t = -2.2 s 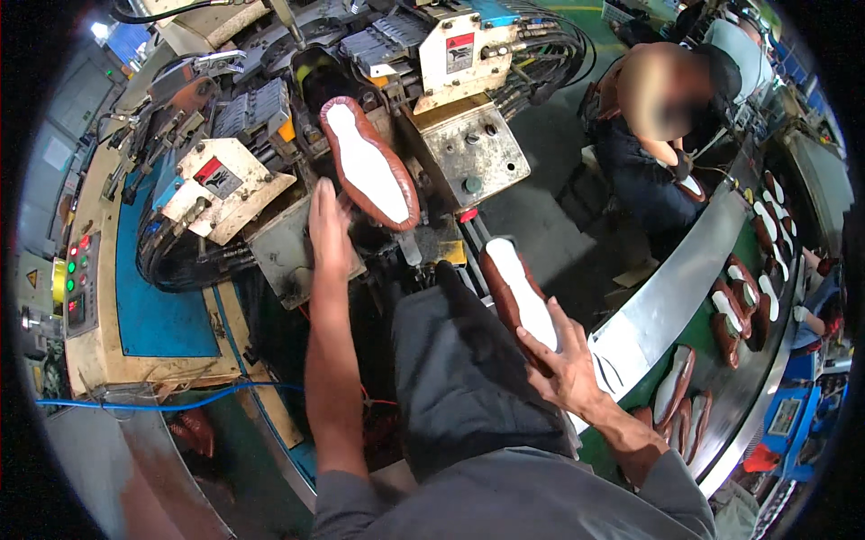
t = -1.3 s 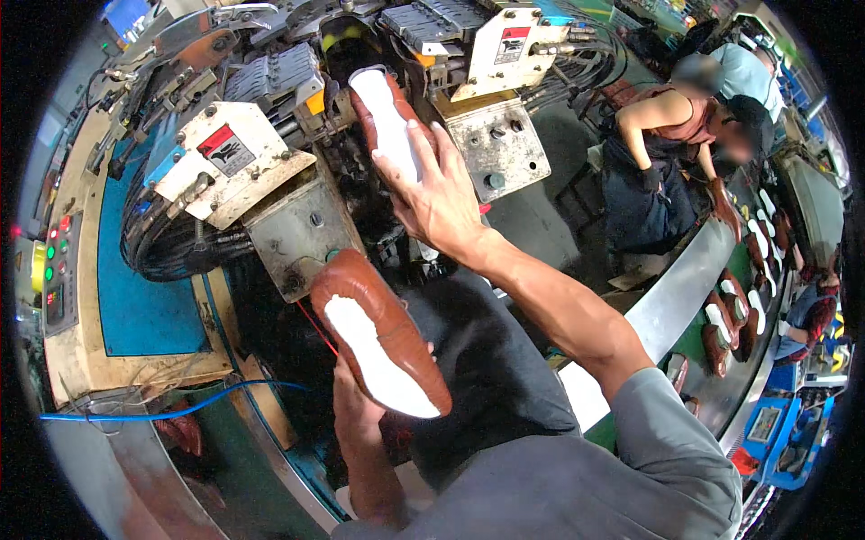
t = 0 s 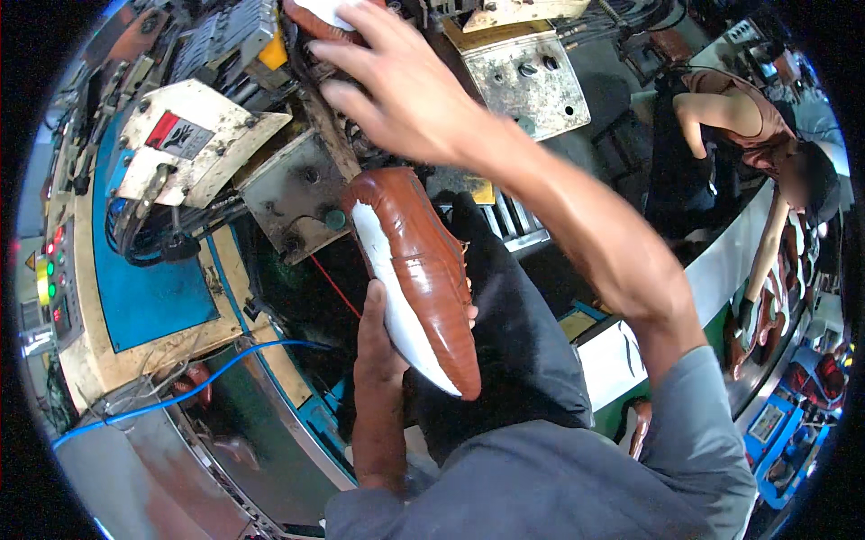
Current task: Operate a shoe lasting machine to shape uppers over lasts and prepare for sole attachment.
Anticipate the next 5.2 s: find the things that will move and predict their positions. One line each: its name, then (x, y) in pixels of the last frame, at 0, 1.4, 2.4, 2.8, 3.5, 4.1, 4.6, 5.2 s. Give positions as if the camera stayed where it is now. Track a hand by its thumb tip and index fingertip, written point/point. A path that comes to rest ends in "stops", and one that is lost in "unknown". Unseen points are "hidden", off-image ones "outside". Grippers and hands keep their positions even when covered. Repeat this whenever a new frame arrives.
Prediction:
brown leather shoe with white insole: (412, 281) (517, 387) (499, 385) (426, 423) (326, 522) stops
brown leather shoe with white insole: (324, 13) (411, 111) stops
brown leather shoe with white insole: hidden (623, 465) (623, 465) (623, 465) (623, 465) (631, 448) (666, 431) (546, 400)
metal lasting pliers: (630, 358) hidden (516, 303) (524, 288) (643, 319) (635, 333) stops
left hand: (366, 284)/(435, 260) (508, 390)/(475, 334) (496, 377)/(467, 333) (444, 391)/(432, 342) (295, 449)/(274, 438) (357, 273)/(353, 250) (626, 349)/(634, 311) (500, 333)/(505, 303)
right hand: (342, 99)/(329, 42) (605, 307)/(626, 279) (539, 305)/(543, 296) (535, 299)/(534, 282) (627, 319)/(630, 322) (607, 444)/(632, 429) (615, 398)/(643, 368) (525, 381)/(547, 323)

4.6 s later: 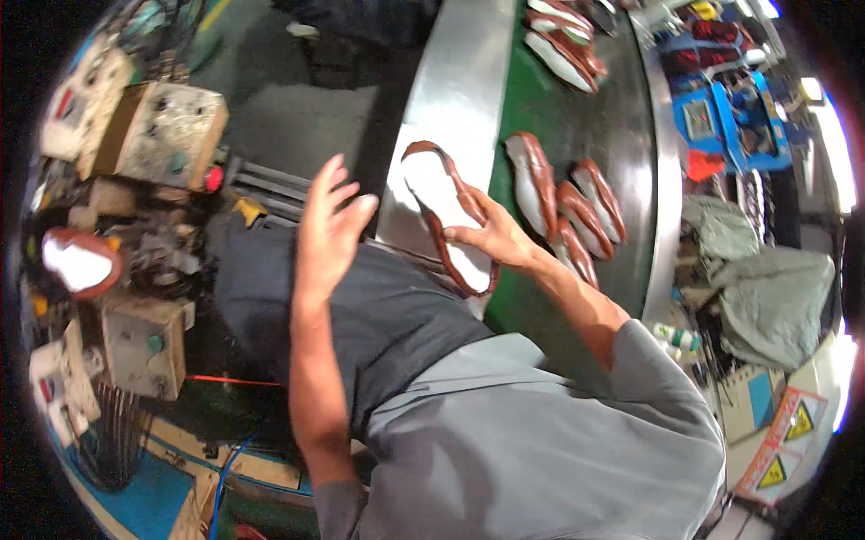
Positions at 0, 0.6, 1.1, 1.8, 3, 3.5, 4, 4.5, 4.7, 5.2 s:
brown leather shoe with white insole: (81, 262) (81, 262) (81, 262) (81, 262) (81, 262) (70, 261) (59, 395) (154, 406) (112, 396) (96, 347)
brown leather shoe with white insole: (449, 216) (273, 329) (283, 317) (283, 307) (271, 306) (149, 247) (52, 242) (61, 260) (56, 259) (43, 258)
left hand: (358, 198)/(336, 165) (240, 306)/(226, 283) (249, 289)/(237, 265) (248, 271)/(246, 255) (241, 276)/(235, 264) (84, 281)/(90, 267) (114, 432)/(113, 354) (189, 419)/(197, 370) (170, 395)/(187, 344) (155, 350)/(166, 318)
right hand: (447, 239)/(459, 187) (305, 317)/(285, 257) (269, 286)/(254, 243) (270, 279)/(254, 244) (368, 322)/(316, 319) (295, 266)/(243, 250) (110, 263)/(79, 262) (119, 297)/(79, 284) (108, 290)/(70, 276) (59, 257)/(42, 240)

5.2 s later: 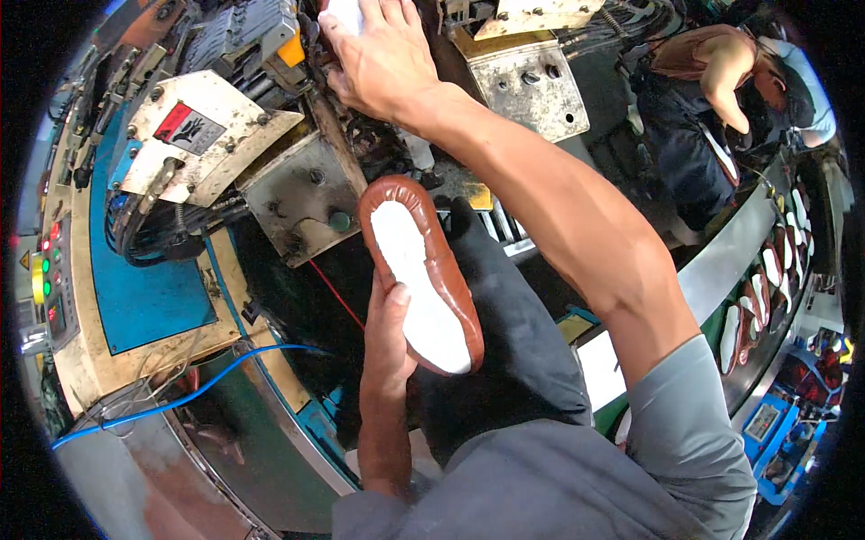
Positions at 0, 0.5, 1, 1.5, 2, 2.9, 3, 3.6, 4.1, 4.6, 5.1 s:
brown leather shoe with white insole: (420, 275) (373, 288) (285, 465) hidden hidden (282, 484) stops
brown leather shoe with white insole: (657, 392) (657, 392) (657, 392) (657, 392) (640, 405) (539, 370) (540, 371) (536, 364) (539, 361) (532, 340) (546, 330)
left hand: (400, 285)/(411, 248) (393, 302)/(337, 277) (294, 440)/(268, 438) (377, 267)/(368, 242) (605, 331)/(612, 306) (518, 320)/(518, 302) (516, 317)/(515, 298) (505, 314)/(530, 295) (521, 315)/(510, 289) (489, 280)/(490, 269) (453, 257)/(452, 231)
right hand: (360, 45)/(363, 1) (345, 54)/(324, 0) (620, 285)/(617, 267) (639, 458)/(634, 460) (639, 408)/(644, 406) (544, 336)/(555, 298) (552, 335)/(558, 301) (561, 325)/(549, 296) (534, 359)/(556, 308) (550, 395)/(529, 381) (562, 391)/(549, 365)

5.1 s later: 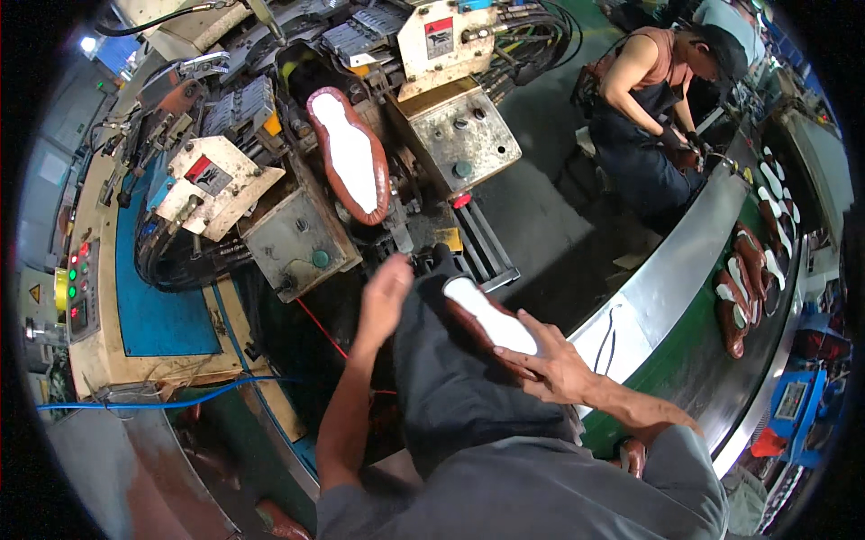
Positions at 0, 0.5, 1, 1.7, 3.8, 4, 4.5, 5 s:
brown leather shoe with white insole: (349, 154) (301, 183) (310, 322) (346, 269) hidden hidden hidden (279, 523)
brown leather shoe with white insole: (492, 324) (372, 142) (326, 140) (315, 110) hidden (339, 106) stops
brown leather shoe with white insole: (652, 472) (652, 472) (652, 472) (652, 472) (652, 472) (665, 482) (638, 426) (492, 346)
left hand: (404, 276)/(403, 256) (291, 207)/(302, 177) (310, 351)/(309, 318) (369, 319)/(320, 281) (361, 308)/(364, 296) (415, 296)/(421, 285) (579, 346)/(586, 322) (473, 315)/(472, 290)
right hand: (525, 383)/(497, 352) (418, 218)/(371, 170) (363, 203)/(324, 166) (330, 141)/(309, 114) (612, 534)/(614, 531) (557, 527)/(581, 518) (600, 429)/(612, 426) (497, 367)/(508, 344)

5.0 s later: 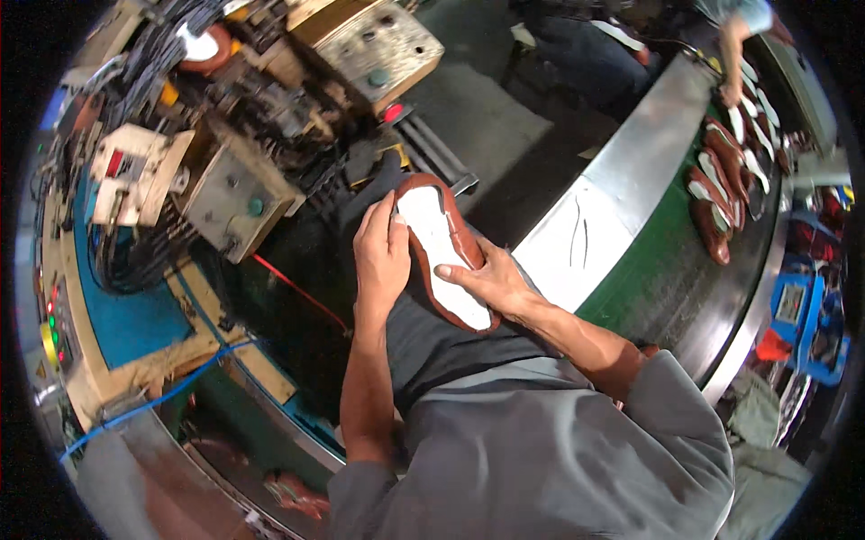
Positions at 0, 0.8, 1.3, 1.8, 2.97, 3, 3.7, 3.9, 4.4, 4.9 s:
brown leather shoe with white insole: (204, 46) (204, 46) (204, 46) (204, 46) (201, 245) (207, 242) (236, 162) (237, 148) (265, 168) (435, 211)
brown leather shoe with white insole: (446, 252) (448, 274) (436, 250) (421, 258) (234, 83) (237, 83) (194, 65) (183, 63) (199, 53) (199, 53)
left hand: (398, 215)/(394, 189) (399, 219)/(392, 202) (379, 200)/(380, 196) (370, 229)/(379, 210) (214, 274)/(258, 234) (220, 268)/(262, 231) (235, 202)/(295, 191) (232, 190)/(299, 179) (285, 210)/(308, 191) (418, 257)/(393, 200)
right hand: (441, 269)/(457, 244) (429, 218)/(423, 202) (467, 308)/(425, 287) (474, 305)/(425, 293) (259, 133)/(221, 115) (260, 132)/(223, 112) (196, 78)/(187, 64) (188, 80)/(183, 66) (293, 140)/(283, 126) (440, 158)/(422, 142)

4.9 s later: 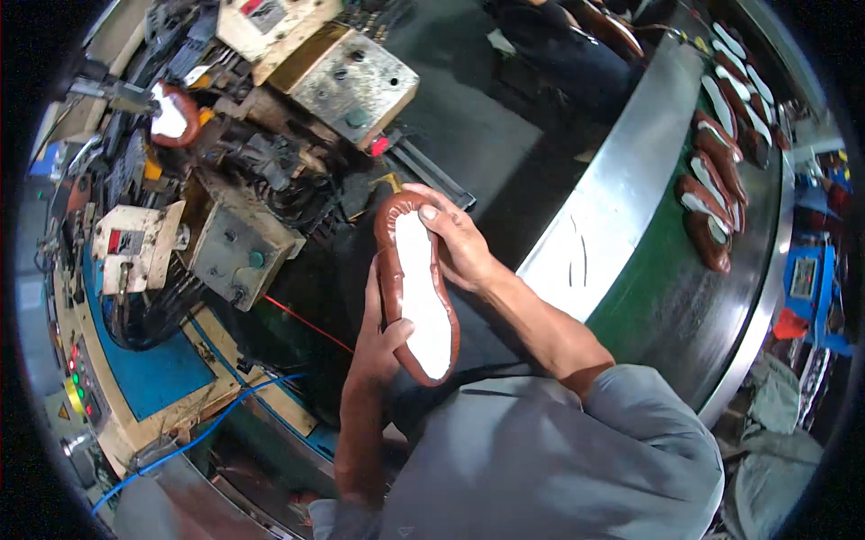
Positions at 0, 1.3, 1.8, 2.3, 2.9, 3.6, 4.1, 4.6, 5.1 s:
brown leather shoe with white insole: (416, 288) (553, 283) (554, 280) (539, 277) (539, 282) (466, 304) (340, 383) (314, 504) hidden
metal lasting pliers: (577, 252) (578, 250) (591, 260) (622, 244) (599, 258) (599, 294) hidden hidden hidden
left hand: (412, 312)/(384, 254) (533, 267)/(531, 248) (532, 265)/(538, 251) (515, 259)/(530, 265) (520, 256)/(533, 261) (414, 308)/(473, 276) (360, 376)/(365, 331) (338, 478)/(315, 473) (275, 380)/(267, 371)
right hand: (424, 210)/(406, 191) (576, 270)/(585, 261) (581, 271)/(585, 262) (589, 263)/(598, 254) (581, 269)/(590, 259) (467, 228)/(463, 190) (349, 323)/(336, 277) (487, 209)/(484, 199) (648, 448)/(659, 432)

